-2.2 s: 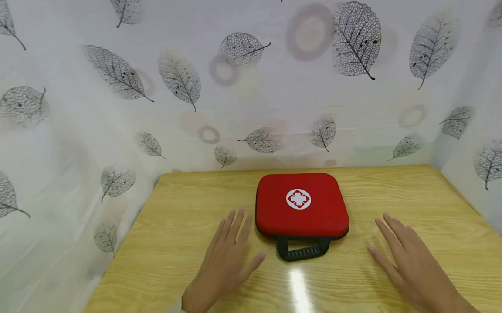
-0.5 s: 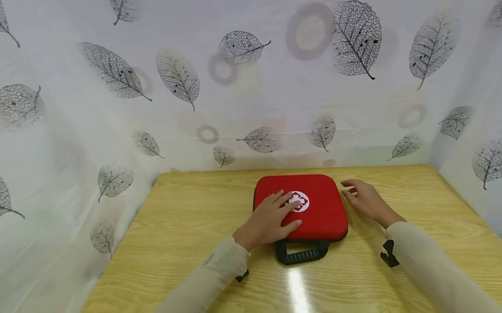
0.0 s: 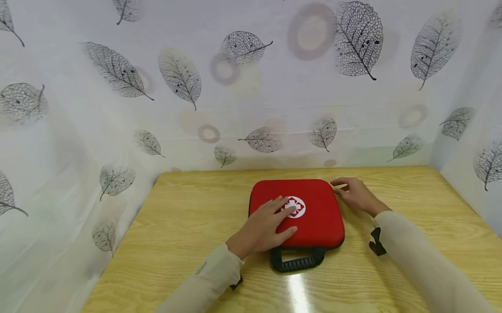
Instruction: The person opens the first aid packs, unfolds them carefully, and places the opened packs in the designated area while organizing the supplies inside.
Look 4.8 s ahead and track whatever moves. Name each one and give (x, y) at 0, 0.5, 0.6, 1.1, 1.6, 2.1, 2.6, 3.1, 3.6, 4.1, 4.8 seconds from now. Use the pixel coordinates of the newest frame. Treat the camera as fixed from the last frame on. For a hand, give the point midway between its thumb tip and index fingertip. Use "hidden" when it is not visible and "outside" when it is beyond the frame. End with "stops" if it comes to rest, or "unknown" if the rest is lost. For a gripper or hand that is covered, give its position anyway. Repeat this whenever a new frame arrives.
red first aid case with black handles: (296, 215) (291, 217) (291, 217) (289, 219) stops
left hand: (295, 220) (291, 224) (290, 224) (288, 225) (285, 228) (285, 228) (285, 228) (285, 228) (286, 228) stops
right hand: (332, 188) (324, 188) (322, 189) (320, 191) (317, 190) (315, 190) (314, 190) (314, 192) (315, 190) (316, 190) (321, 192)

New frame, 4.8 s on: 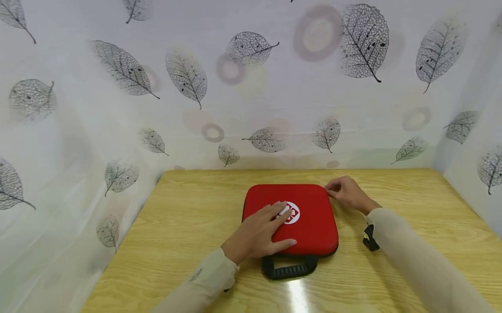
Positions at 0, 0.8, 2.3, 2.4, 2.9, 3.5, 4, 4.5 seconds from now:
right hand: (324, 193) (334, 201) (344, 229) (345, 233) (346, 243) (344, 252) (342, 255) (334, 259)

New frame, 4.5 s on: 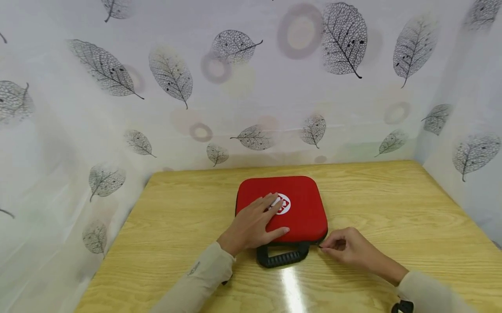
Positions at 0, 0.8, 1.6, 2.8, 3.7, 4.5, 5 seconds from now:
left hand: (285, 216) (282, 215) (276, 220) (276, 222) (281, 219) unknown
right hand: (323, 251) (321, 241) (324, 219) (314, 196) (313, 194) (317, 206) (323, 221)

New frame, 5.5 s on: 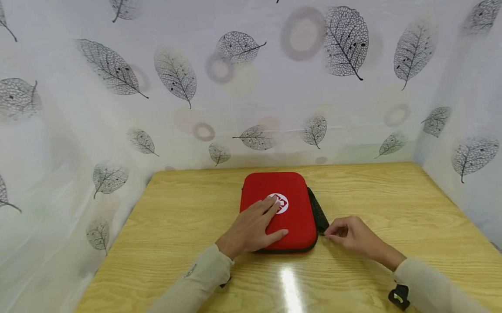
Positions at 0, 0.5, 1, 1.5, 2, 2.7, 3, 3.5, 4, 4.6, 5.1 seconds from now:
red first aid case with black handles: (278, 211) (278, 211) (278, 212) (274, 209) (268, 213) (268, 218) (270, 217) (270, 215) stops
right hand: (326, 238) (319, 255) (316, 255) (323, 237) (323, 223) (318, 203) (315, 198) (314, 196) (319, 211) (324, 231) (323, 242)

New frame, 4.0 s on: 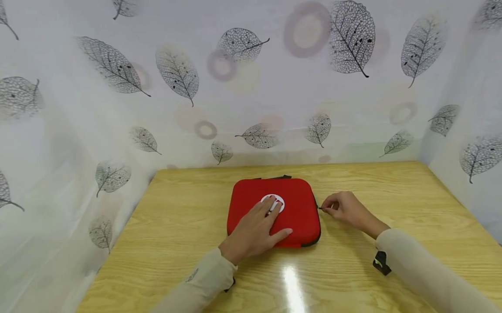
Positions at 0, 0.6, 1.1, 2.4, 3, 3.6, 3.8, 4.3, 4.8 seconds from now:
red first aid case with black handles: (274, 212) (274, 211) (274, 211) (271, 216) (272, 218) (282, 222) (283, 222) (284, 220) (285, 218)
right hand: (322, 211) (328, 231) (326, 243) (328, 219) (321, 199) (317, 191) (317, 190) (317, 191) (320, 196)

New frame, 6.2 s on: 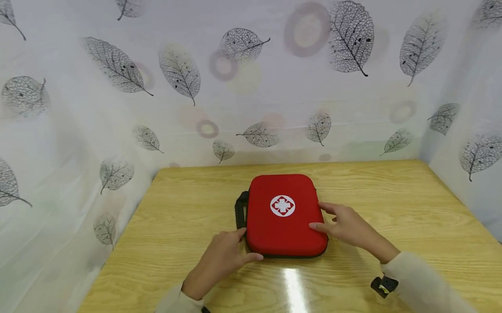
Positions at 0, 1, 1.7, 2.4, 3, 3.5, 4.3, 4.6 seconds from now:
red first aid case with black handles: (285, 216) (287, 212) (291, 212) (295, 211) (295, 211) (297, 212) (306, 211) (308, 212)
left hand: (255, 245) (259, 231) (269, 223) (287, 218) (302, 217) (286, 211) (242, 216) (239, 218)
right hand: (313, 216) (318, 217) (325, 218) (315, 208) (300, 206) (319, 200) (362, 193) (380, 195)

